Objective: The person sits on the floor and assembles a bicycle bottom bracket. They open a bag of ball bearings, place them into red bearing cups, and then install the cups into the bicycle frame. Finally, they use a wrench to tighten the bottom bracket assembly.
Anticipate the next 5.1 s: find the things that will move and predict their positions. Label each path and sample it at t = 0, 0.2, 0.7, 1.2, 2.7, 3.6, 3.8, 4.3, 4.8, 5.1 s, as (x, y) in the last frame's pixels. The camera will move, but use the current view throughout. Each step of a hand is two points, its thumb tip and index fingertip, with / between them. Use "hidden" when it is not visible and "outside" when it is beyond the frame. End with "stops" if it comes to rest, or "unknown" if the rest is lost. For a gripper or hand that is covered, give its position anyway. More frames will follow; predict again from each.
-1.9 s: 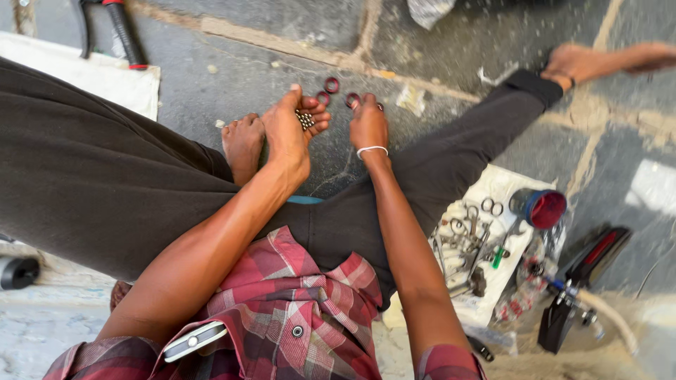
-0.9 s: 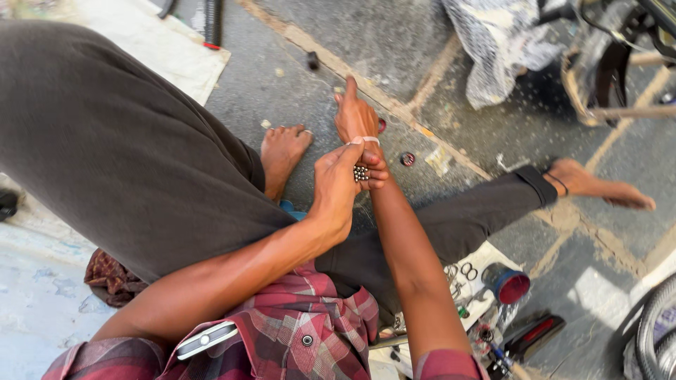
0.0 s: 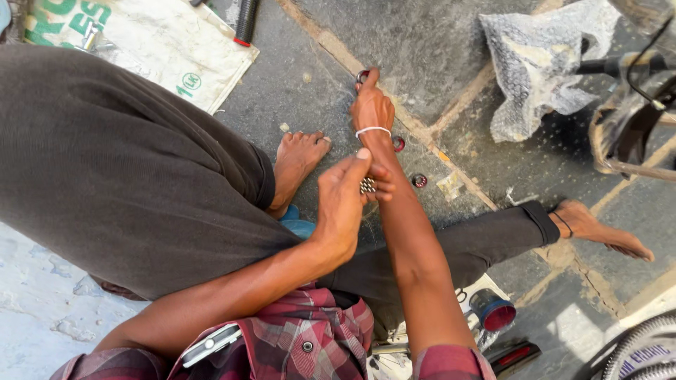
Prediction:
red bearing cup: (363, 78) (430, 118) (435, 211) (435, 222) (447, 225) (442, 218) (443, 218) (447, 218) (436, 217) (435, 214)
handful of steel ball bearings: (368, 186) (377, 186) (415, 221) (415, 230) (421, 232) (420, 226) (419, 226) (423, 225) (416, 222) (408, 214)
left hand: (362, 156)/(380, 174) (373, 154)/(388, 170) (431, 194)/(431, 208) (434, 204)/(435, 219) (436, 205)/(441, 218) (434, 202)/(437, 216) (434, 202)/(435, 217) (435, 201)/(436, 216) (432, 199)/(432, 212) (427, 195)/(424, 204)
right hand: (365, 95)/(376, 77) (418, 127)/(432, 112) (447, 228)/(462, 206) (455, 232)/(452, 222) (449, 260)/(454, 227) (440, 256)/(452, 220) (440, 254)/(451, 219) (438, 252)/(448, 224) (442, 251)/(447, 221) (424, 226)/(460, 198)

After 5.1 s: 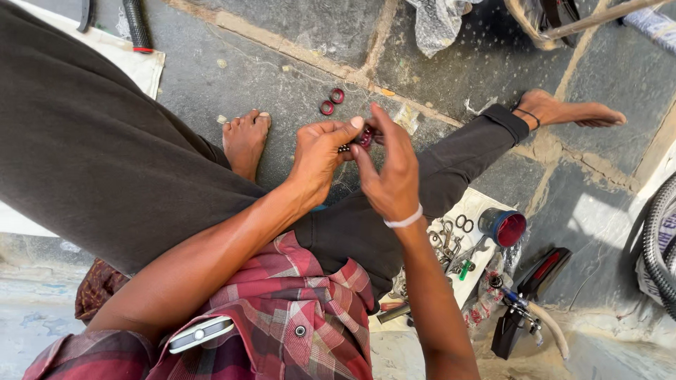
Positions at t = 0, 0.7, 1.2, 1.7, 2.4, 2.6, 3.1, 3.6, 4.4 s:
red bearing cup: (364, 136) (371, 125) (375, 119) stops
handful of steel ball bearings: (344, 148) (338, 136) (345, 129) (351, 130) (339, 133) (341, 131) (349, 131) (345, 135) (353, 132)
left hand: (354, 121)/(358, 133) (337, 126)/(346, 125) stops
right hand: (357, 151)/(379, 109) (378, 115)/(360, 115) (379, 116)/(354, 112) (378, 116)/(352, 112) (385, 117)/(360, 112) (384, 117)/(359, 112) (375, 117)/(349, 113) stops

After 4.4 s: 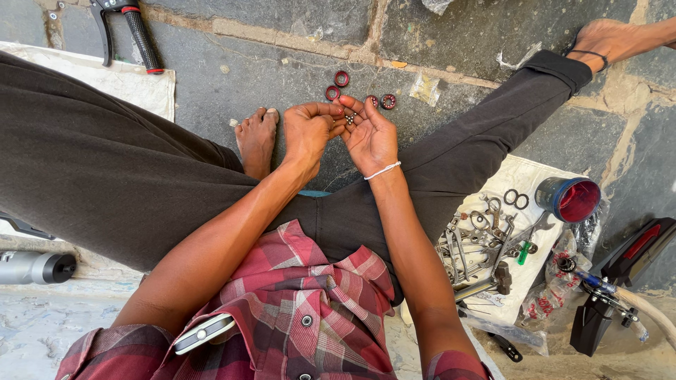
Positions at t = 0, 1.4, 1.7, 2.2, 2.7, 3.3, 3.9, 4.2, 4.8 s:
red bearing cup: (333, 94) (333, 94) (333, 94) (334, 99) (307, 99) (302, 107) (305, 113) (298, 110) (297, 102)
handful of steel ball bearings: (349, 119) (349, 117) (326, 125) (297, 119) (306, 121) (301, 121) (304, 125) (304, 126) (299, 122)
left hand: (331, 119)/(341, 111) (331, 121)/(341, 114) (323, 107)/(331, 107) (274, 86)/(303, 99) (292, 86)/(310, 103) (302, 95)/(316, 103) (305, 97)/(319, 105) (300, 94)/(315, 103) (297, 90)/(311, 101)
right hand: (372, 97)/(344, 100) (367, 97)/(345, 100) (369, 95)/(356, 111) (346, 108)/(340, 85) (317, 115)/(317, 82) (363, 96)/(361, 99) (319, 112)/(308, 96) (330, 125)/(309, 99) (336, 139)/(306, 96)

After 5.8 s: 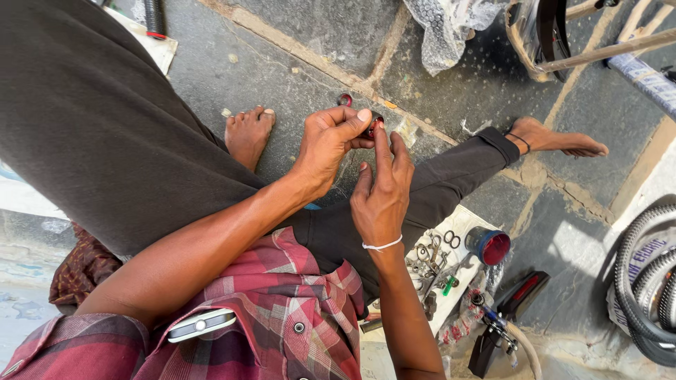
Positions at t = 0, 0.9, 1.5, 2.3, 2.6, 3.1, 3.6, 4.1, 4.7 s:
red bearing cup: (344, 100) (344, 100) (344, 100) (362, 122) (391, 149) (390, 146) (363, 130) (367, 135) (368, 126)
handful of steel ball bearings: hidden hidden (319, 129) hidden hidden hidden (397, 132) (365, 131) hidden
left hand: (364, 114)/(370, 125) (359, 117)/(360, 128) (310, 95)/(329, 114) (365, 106)/(365, 119) (403, 163)/(394, 149) (395, 155)/(384, 147) (354, 110)/(361, 128) (356, 114)/(364, 129) (353, 109)/(364, 121)
right hand: (368, 166)/(381, 123) (360, 142)/(388, 103) (342, 114)/(364, 83) (375, 131)/(408, 95) (390, 131)/(362, 112) (384, 130)/(359, 115) (383, 130)/(382, 121) (384, 147)/(376, 124) (381, 160)/(371, 121)

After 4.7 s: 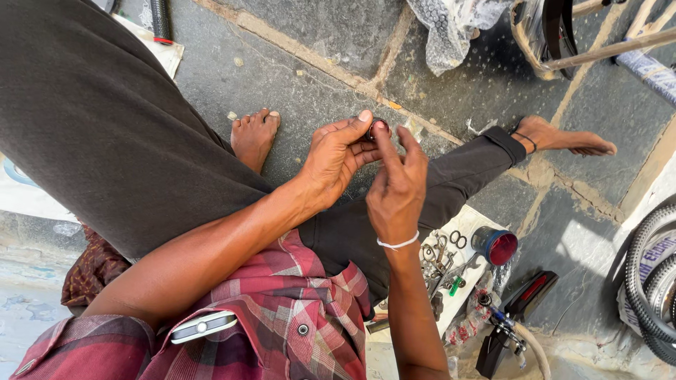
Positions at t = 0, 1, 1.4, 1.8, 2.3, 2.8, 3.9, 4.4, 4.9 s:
brown patterned rag: (93, 273) (93, 273) (93, 273) (93, 273) (93, 273) (93, 273) (93, 273) (91, 240) (475, 109)
left hand: (362, 115)/(373, 127) (359, 113)/(361, 129) (361, 112)/(363, 128) (365, 113)/(369, 128) (366, 111)/(372, 126) (368, 111)/(366, 126) outside (40, 184)/(36, 183) outside
right hand: (390, 166)/(381, 127) (386, 177)/(376, 135) (381, 173)/(374, 133) (379, 168)/(385, 126) (374, 168)/(384, 126) (370, 149)/(404, 112) (369, 122)/(397, 102) (420, 138)/(432, 137) (225, 111)/(220, 104)

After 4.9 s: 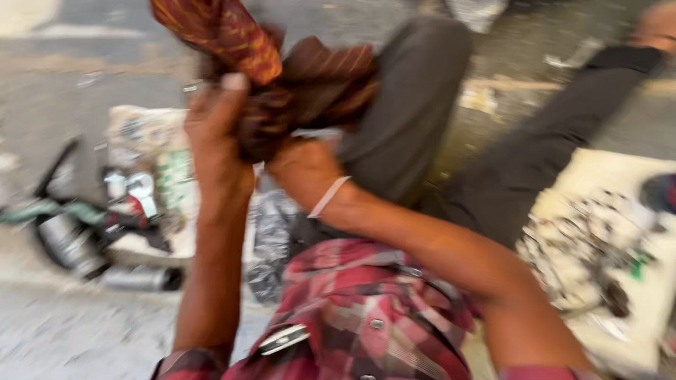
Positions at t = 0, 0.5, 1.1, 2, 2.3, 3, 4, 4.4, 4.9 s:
brown patterned rag: (272, 74) (303, 153) (297, 145) (289, 114) (309, 126) (287, 130) (237, 151) (254, 200) hidden
left hand: (233, 81)/(232, 65) (185, 128)/(212, 132) (199, 135)/(215, 113) (212, 147)/(245, 107) (273, 161)/(263, 126) (259, 157)/(238, 118) (222, 138)/(200, 120) (248, 192)/(245, 184) (292, 252)/(289, 244)
right hand: (279, 159)/(275, 156) (262, 210)/(252, 199) (258, 170)/(241, 127) (226, 122)/(228, 96) (236, 121)/(243, 108) (251, 145)/(237, 108) (262, 173)/(254, 170) (310, 148)/(312, 126) (523, 90)/(521, 92)

